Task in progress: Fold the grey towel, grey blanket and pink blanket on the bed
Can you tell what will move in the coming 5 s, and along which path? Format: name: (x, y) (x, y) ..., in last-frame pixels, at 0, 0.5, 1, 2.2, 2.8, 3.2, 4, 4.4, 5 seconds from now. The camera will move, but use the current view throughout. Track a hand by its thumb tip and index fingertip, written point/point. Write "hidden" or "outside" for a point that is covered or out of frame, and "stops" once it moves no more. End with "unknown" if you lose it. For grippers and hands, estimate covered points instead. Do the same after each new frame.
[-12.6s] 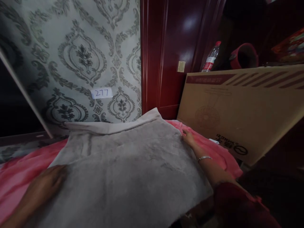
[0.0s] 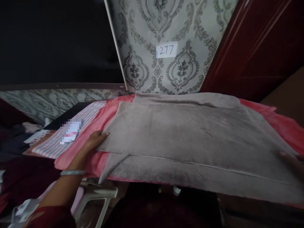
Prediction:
grey towel: (183, 133) (168, 132) (172, 135) (179, 131) (179, 131) (179, 131) (179, 131) (179, 138) (174, 135)

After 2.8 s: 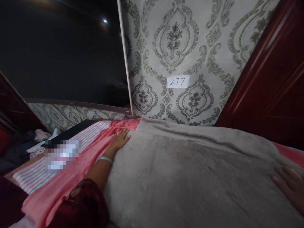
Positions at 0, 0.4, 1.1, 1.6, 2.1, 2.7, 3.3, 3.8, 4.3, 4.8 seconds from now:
grey towel: (190, 181) (190, 181) (190, 181) (194, 200) (186, 189) (202, 219) (212, 208) (202, 193) (196, 189) (192, 184)
left hand: (129, 135)/(129, 129) (145, 138)/(143, 130) (120, 155)/(122, 145) (108, 157)/(106, 158) (107, 157)/(108, 156) (145, 139)/(150, 129) (194, 163)/(193, 156) unknown

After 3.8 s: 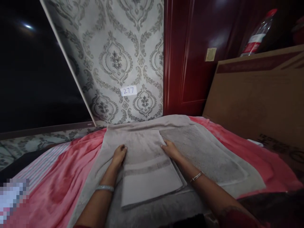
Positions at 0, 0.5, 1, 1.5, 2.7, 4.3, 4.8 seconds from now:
grey towel: (159, 161) (158, 163) (156, 162) (158, 165) (158, 163) (150, 165) (128, 175)
right hand: (161, 146)/(158, 144) (160, 137)/(161, 140) (161, 136)/(158, 129) (161, 137)/(160, 128) (149, 153)/(148, 145) (145, 129)/(144, 126) (116, 141)/(118, 137)

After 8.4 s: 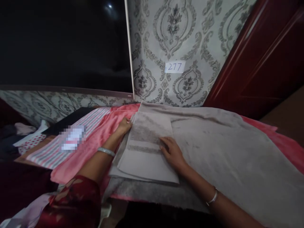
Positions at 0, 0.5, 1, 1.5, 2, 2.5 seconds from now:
left hand: (134, 126)/(132, 125) (136, 138)/(129, 140) (130, 137)/(126, 140) (127, 141)/(125, 134) (125, 156)/(117, 143) (124, 155)/(120, 150)
right hand: (162, 146)/(157, 138) (163, 147)/(159, 141) (163, 135)/(158, 129) (151, 122)/(151, 116) (147, 120)/(149, 119) (148, 117)/(147, 116)

